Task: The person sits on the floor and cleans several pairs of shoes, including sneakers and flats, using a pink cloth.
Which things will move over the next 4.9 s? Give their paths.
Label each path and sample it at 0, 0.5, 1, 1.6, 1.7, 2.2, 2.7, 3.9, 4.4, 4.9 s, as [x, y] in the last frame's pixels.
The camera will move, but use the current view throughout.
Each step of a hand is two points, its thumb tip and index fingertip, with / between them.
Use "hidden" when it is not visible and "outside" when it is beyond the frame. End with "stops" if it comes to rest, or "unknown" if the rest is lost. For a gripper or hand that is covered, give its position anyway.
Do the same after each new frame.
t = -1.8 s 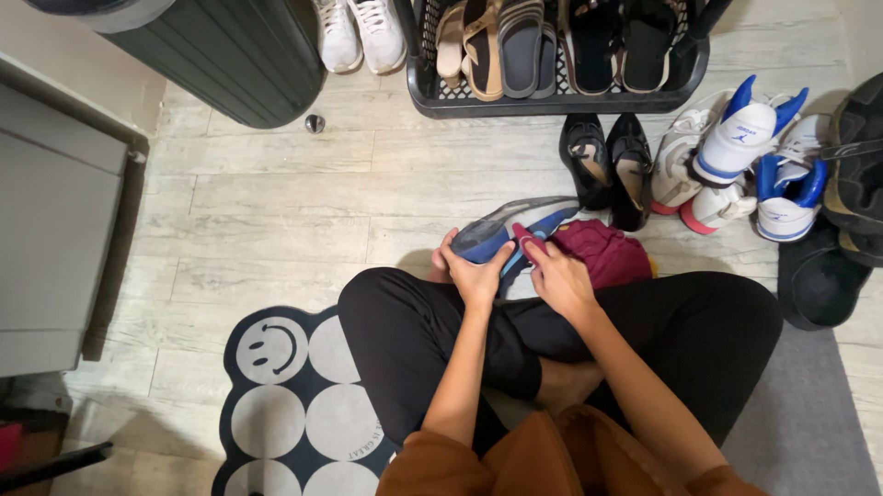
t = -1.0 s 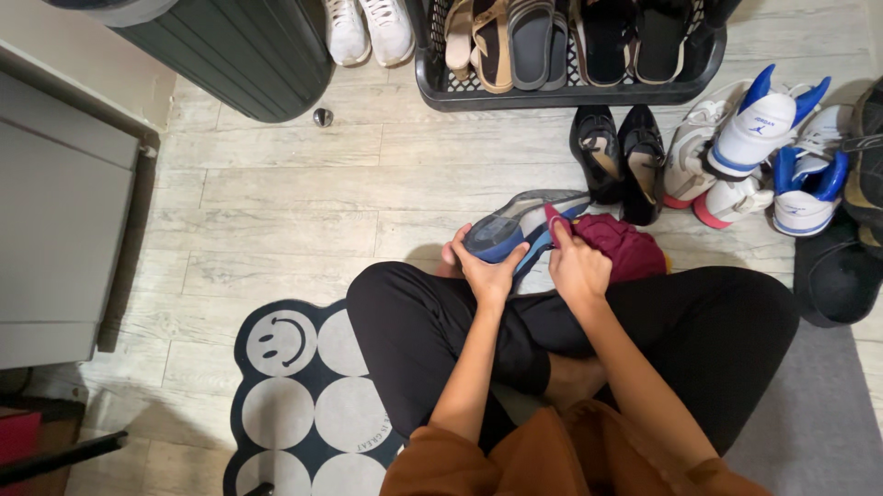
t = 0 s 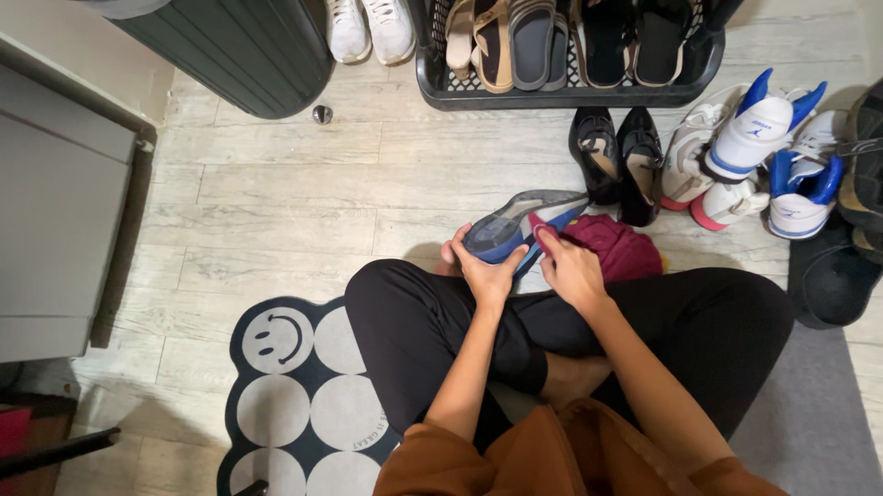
navy blue sneaker with light blue swoosh: [521, 230] [526, 234] [517, 247] [529, 230] [529, 232] [503, 206] [538, 180] [507, 183] [529, 203] [530, 201]
left hand: [526, 246]/[469, 225] [514, 241]/[462, 236] [502, 240]/[452, 233] [525, 259]/[455, 224] [520, 255]/[458, 225] [509, 228]/[470, 178] [536, 208]/[526, 149] [458, 190]/[463, 194] [518, 234]/[545, 266] [570, 272]/[528, 230]
right hand: [549, 257]/[542, 231] [575, 247]/[590, 210] [570, 249]/[582, 212] [535, 276]/[519, 250] [526, 278]/[507, 254] [572, 254]/[580, 219] [564, 226]/[558, 189] [583, 247]/[599, 218] [577, 246]/[593, 220] [575, 246]/[590, 221]

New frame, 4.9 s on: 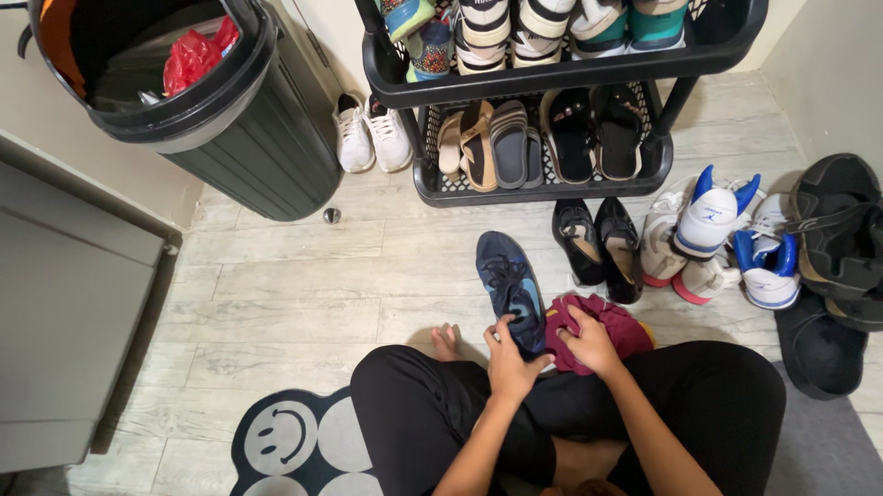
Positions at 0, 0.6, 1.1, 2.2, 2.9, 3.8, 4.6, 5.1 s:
navy blue sneaker with light blue swoosh: [510, 289] [506, 288] [518, 279] outside outside outside outside outside
dark pink cloth: [600, 331] [594, 335] [596, 333] [689, 297] [777, 160] [707, 103] [781, 243] [668, 308]
left hand: [553, 354]/[511, 315] [539, 337]/[495, 319] [546, 335]/[499, 318] [727, 169]/[715, 95] outside outside [571, 334]/[550, 283] [721, 294]/[730, 265]
right hand: [559, 329]/[570, 304] [556, 332]/[568, 309] [557, 331]/[568, 306] [687, 172]/[760, 123] outside outside outside [713, 270]/[724, 266]

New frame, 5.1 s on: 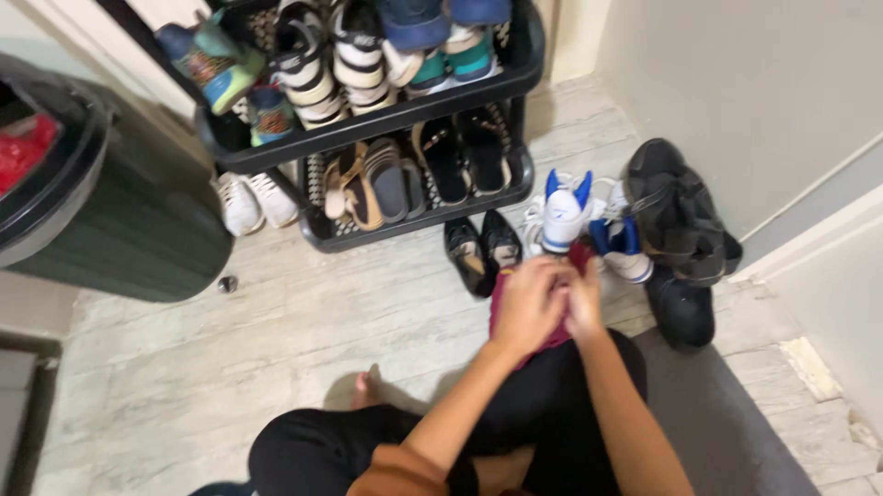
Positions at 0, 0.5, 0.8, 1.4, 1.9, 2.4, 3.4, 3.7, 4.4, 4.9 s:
dark pink cloth: [531, 314] [526, 306] [519, 302] [512, 316] [500, 321] [500, 321] [495, 345] [495, 323] stops
black strap shoe with tan sole trim: [660, 204] [653, 204] [593, 206] [435, 310] [430, 300] [438, 302] [444, 321] stops
left hand: [562, 296]/[562, 270] [663, 271]/[661, 228] [597, 296]/[575, 254] [431, 360]/[404, 332] [419, 348]/[393, 324] [428, 355]/[410, 331] [398, 342]/[398, 340] [386, 336]/[393, 336] stops
right hand: [565, 268]/[573, 263] [555, 264]/[562, 260] [559, 257]/[560, 253] [453, 336]/[457, 327] [438, 361]/[431, 345] [447, 368]/[435, 353] [437, 399]/[428, 385] [438, 382]/[427, 367] [429, 377]/[422, 363] [430, 373]/[423, 359]

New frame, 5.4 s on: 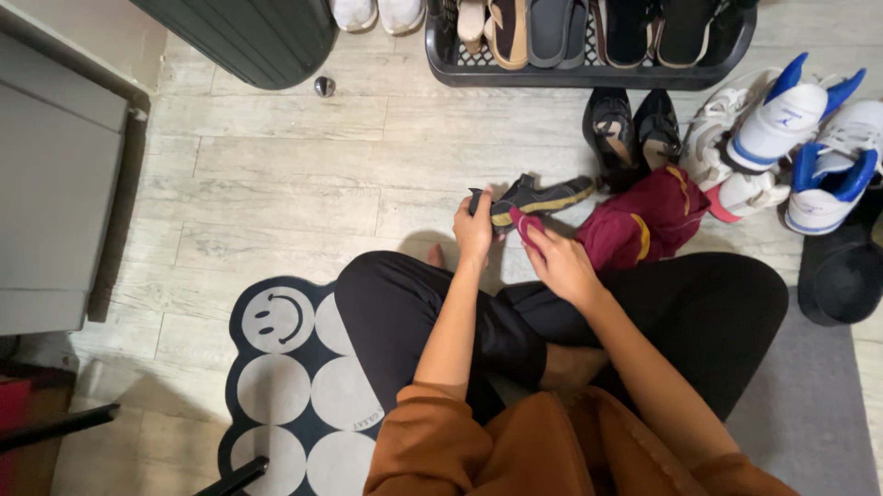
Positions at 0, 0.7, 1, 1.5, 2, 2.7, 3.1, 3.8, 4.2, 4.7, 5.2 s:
black strap shoe with tan sole trim: [535, 198] [534, 196] [531, 194] [535, 193] [533, 193] [530, 194] [530, 194] [525, 190] [526, 199] [529, 207] [527, 216]
left hand: [487, 185]/[491, 196] [490, 183]/[485, 189] [485, 181]/[484, 189] [488, 183]/[484, 187] [488, 184]/[480, 185] [485, 183]/[482, 187] [486, 184]/[483, 189] [503, 196]/[464, 190] [501, 205]/[467, 195] [495, 211]/[464, 198] [479, 191]/[458, 209]
right hand: [527, 248]/[525, 230] [529, 247]/[527, 228] [531, 247]/[530, 226] [537, 246]/[534, 226] [535, 241]/[537, 221] [541, 242]/[541, 221] [543, 240]/[545, 216] [553, 235]/[561, 205] [568, 226]/[581, 199] [562, 230]/[595, 203] [570, 227]/[580, 212]

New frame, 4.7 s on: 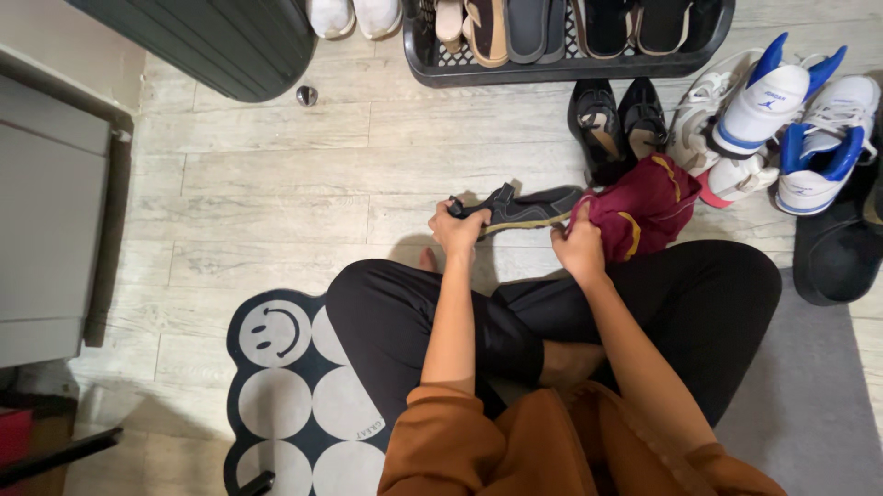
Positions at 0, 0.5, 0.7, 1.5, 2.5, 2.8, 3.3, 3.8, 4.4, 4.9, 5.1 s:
black strap shoe with tan sole trim: [521, 208] [520, 217] [523, 217] [518, 206] [521, 207] [522, 208] [522, 209] [524, 209] [534, 211] [545, 207] [545, 208]
left hand: [487, 213]/[456, 202] [471, 194]/[451, 212] [490, 222]/[462, 214] [471, 218]/[460, 203] [474, 220]/[470, 197] [475, 219]/[471, 198] [475, 219]/[474, 197] [477, 218]/[478, 195] [500, 218]/[482, 186] [516, 226]/[497, 192] [515, 229]/[495, 192]
right hand: [556, 229]/[587, 201] [563, 226]/[573, 210] [568, 224]/[590, 202] [570, 217]/[585, 193] [570, 207]/[580, 191] [568, 210]/[576, 190] [566, 214]/[570, 193] [562, 216]/[566, 198] [555, 223]/[557, 201] [548, 234]/[549, 209] [547, 235]/[550, 211]

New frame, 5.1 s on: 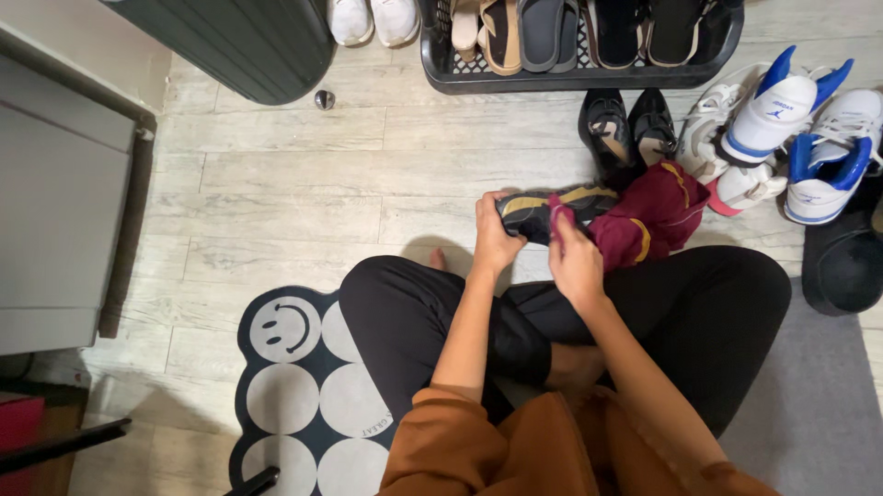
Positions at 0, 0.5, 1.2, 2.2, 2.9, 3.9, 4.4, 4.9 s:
black strap shoe with tan sole trim: [552, 212] [554, 214] [559, 212] [539, 217] [524, 223] [531, 212] [524, 199] [520, 203]
left hand: [522, 233]/[503, 196] [526, 238]/[507, 196] [528, 238]/[517, 196] [516, 233]/[487, 203] [488, 225]/[457, 228] [510, 205]/[520, 206] [486, 197]/[516, 199] [482, 196]/[512, 199]
right hand: [554, 239]/[557, 216] [560, 238]/[568, 209] [533, 255]/[531, 235] [557, 223]/[573, 208] [573, 225]/[594, 207] [543, 241]/[547, 215] [533, 260]/[528, 229] [532, 264]/[525, 233]

